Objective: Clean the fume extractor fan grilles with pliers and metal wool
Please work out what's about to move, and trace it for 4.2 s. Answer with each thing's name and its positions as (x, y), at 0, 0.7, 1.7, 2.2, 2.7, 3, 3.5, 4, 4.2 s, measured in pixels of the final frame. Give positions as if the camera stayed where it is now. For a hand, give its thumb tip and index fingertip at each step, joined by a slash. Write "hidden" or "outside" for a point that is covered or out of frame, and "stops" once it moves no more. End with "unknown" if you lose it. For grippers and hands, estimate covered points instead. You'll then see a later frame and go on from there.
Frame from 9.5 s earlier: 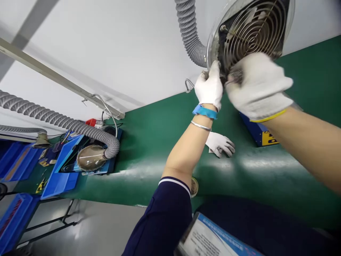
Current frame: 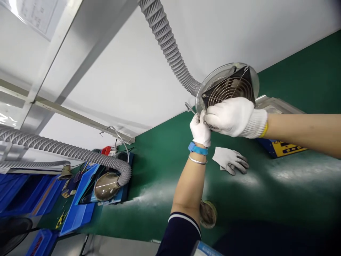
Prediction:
fume extractor hood with black fan and wire grille: (228, 92) (219, 93) (219, 98) (224, 92) (221, 93) (220, 95) (227, 101) (221, 97) (227, 93)
metal wool scouring pad: hidden (228, 108) (237, 109) (235, 106) (253, 88) (244, 70) (253, 106) (254, 59) (228, 135)
right hand: (216, 120)/(217, 116) (223, 113)/(229, 109) (229, 113)/(231, 110) (221, 113)/(223, 111) (239, 83)/(255, 83) (235, 78)/(247, 74) (239, 98)/(247, 97) (239, 81)/(247, 80) (226, 128)/(229, 126)

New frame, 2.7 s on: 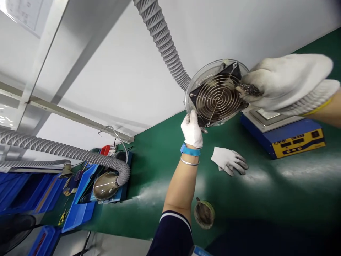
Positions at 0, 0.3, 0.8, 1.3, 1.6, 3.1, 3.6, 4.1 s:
fume extractor hood with black fan and wire grille: (217, 95) (216, 97) (223, 103) (217, 100) (223, 96) (233, 122) (227, 124) (222, 111)
metal wool scouring pad: (249, 90) (240, 73) (249, 109) (250, 61) (224, 137) (268, 121) (257, 127) (248, 120)
left hand: (194, 108)/(199, 115) (193, 108)/(197, 116) (199, 110)/(202, 120) (195, 110)/(199, 120) (197, 107)/(201, 115) (203, 121)/(219, 124) (217, 106)/(227, 110) unknown
right hand: (235, 86)/(251, 85) (231, 80)/(243, 76) (235, 101)/(243, 99) (234, 83)/(243, 83) (222, 130)/(225, 128) (257, 126)/(259, 102) (249, 133)/(249, 118) (241, 122)/(247, 106)

